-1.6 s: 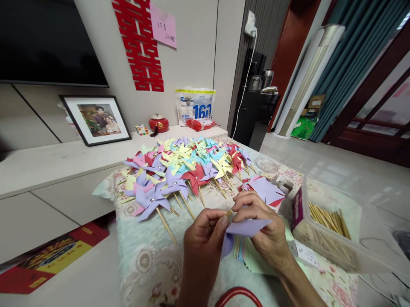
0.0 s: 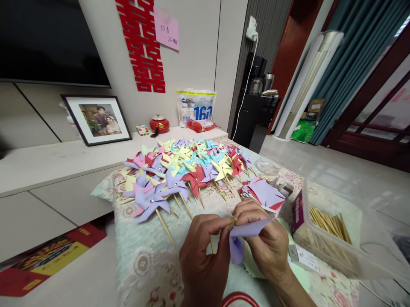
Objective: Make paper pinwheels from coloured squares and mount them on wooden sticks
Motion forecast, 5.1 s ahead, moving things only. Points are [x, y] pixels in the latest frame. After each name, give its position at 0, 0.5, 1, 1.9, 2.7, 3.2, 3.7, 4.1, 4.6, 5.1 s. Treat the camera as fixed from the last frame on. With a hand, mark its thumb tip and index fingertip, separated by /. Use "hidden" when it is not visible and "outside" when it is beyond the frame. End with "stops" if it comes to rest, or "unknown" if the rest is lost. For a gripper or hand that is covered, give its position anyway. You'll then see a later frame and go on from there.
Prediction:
purple paper pinwheel: [245, 232] [245, 232] [246, 237] [245, 237] [234, 216] [229, 221] [218, 216] stops
wooden stick: [224, 226] [221, 229] [212, 233] [207, 237] hidden hidden [213, 256] stops
left hand: [226, 229]/[232, 225] [224, 234]/[232, 225] [223, 235]/[232, 227] [222, 236]/[233, 227] [227, 230]/[233, 225] [233, 226]/[226, 228] [223, 217]/[218, 224] stops
right hand: [240, 222]/[236, 228] [243, 224]/[239, 220] [242, 225]/[235, 223] [246, 225]/[238, 224] [236, 212]/[236, 213] [228, 220]/[232, 215] [233, 213]/[228, 202] [232, 212]/[224, 211] [232, 213]/[224, 212] [231, 210]/[227, 203]

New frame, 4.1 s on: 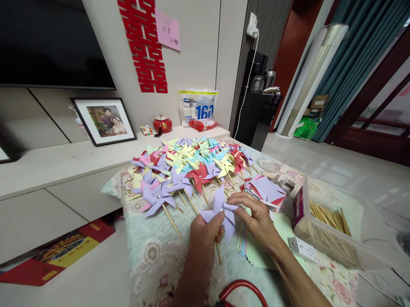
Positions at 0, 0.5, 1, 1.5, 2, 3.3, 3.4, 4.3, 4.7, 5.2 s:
purple paper pinwheel: [222, 211] [223, 211] [221, 210] [208, 204] [202, 200] [206, 190] [211, 185] [209, 195] [218, 153] [253, 143]
wooden stick: [217, 246] [218, 246] [217, 244] [214, 238] [211, 234] [221, 222] [224, 216] [224, 214] [227, 178] [257, 162]
left hand: [225, 211]/[221, 218] [225, 211]/[222, 219] [224, 209]/[221, 216] [214, 205]/[208, 209] [200, 202]/[201, 202] [204, 203]/[200, 200] [193, 202]/[192, 196] [197, 197]/[199, 192] [209, 201]/[206, 198] [213, 201]/[209, 198]
right hand: [234, 206]/[227, 205] [234, 206]/[226, 205] [233, 204]/[229, 197] [227, 210]/[220, 206] [225, 212]/[223, 218] [218, 230]/[224, 234] [222, 225]/[227, 231] [229, 225]/[233, 231] [228, 186]/[230, 191] [253, 156]/[256, 154]

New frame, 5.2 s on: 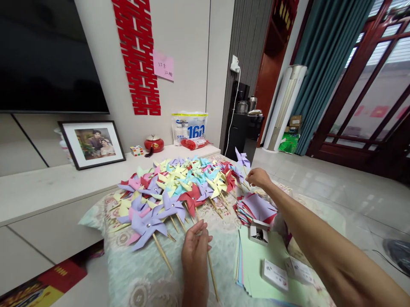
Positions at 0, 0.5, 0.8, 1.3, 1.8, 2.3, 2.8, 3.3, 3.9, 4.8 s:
purple paper pinwheel: [242, 163] [237, 170] stops
wooden stick: [212, 271] [212, 271] [212, 271] [212, 271] [207, 263] [220, 255] [217, 262] [216, 255] [213, 248] [211, 250]
left hand: [207, 225]/[203, 221] [206, 227]/[202, 224] [205, 226]/[202, 223] [191, 228]/[187, 224] [188, 233]/[185, 225] [215, 232]/[216, 230] [217, 234]/[216, 235] [219, 234]/[214, 236] [198, 229]/[192, 229] [207, 230]/[202, 232]
right hand: [244, 175]/[246, 172] [242, 182]/[244, 179] [240, 186]/[242, 183] [231, 188]/[230, 189] [214, 270]/[215, 269] [218, 255]/[224, 267] [217, 261]/[221, 274] [216, 271]/[222, 276] [225, 249]/[221, 256] [225, 277]/[218, 271]

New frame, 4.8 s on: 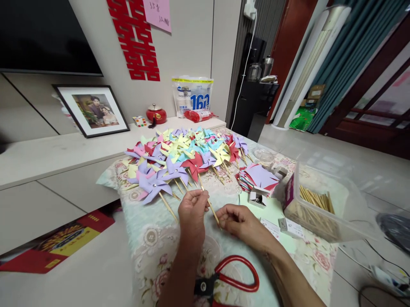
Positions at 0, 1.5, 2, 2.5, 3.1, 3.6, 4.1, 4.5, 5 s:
wooden stick: [211, 207] [215, 223] stops
purple paper square: [261, 177] [261, 177] [261, 177] [258, 171] [281, 159] [279, 204] outside outside outside
red-handled scissors: [216, 286] [216, 286] [216, 286] [216, 286] [216, 286] [211, 297] [195, 286] [183, 269] [183, 269]
left hand: [207, 191]/[202, 193] [215, 212]/[216, 204] [214, 211]/[215, 204] [214, 209]/[215, 204] [210, 210]/[213, 205] outside/[239, 305] [196, 305]/outside outside/[218, 297] outside/[239, 298]
right hand: [222, 228]/[216, 223] [271, 185]/[261, 180] unknown

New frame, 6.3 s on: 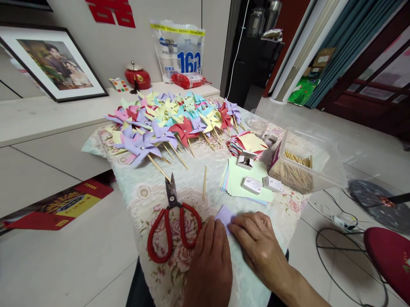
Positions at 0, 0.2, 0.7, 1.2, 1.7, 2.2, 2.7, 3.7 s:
purple paper square: [224, 217] [225, 217] [226, 223] [228, 222] [226, 220] [229, 220] [228, 230] [226, 223]
left hand: [221, 247]/[226, 230] [223, 250]/[226, 230] [216, 259]/[220, 238] [222, 238]/[226, 226] [220, 233]/[227, 225] [221, 226]/[228, 225] [221, 224]/[226, 224] [220, 256]/[227, 240]
right hand: [239, 233]/[228, 227] [241, 245]/[226, 230] [255, 248]/[239, 236] [244, 236]/[237, 224] [242, 233]/[233, 227] [248, 237]/[237, 232] [235, 271]/[223, 237] [239, 248]/[226, 234]

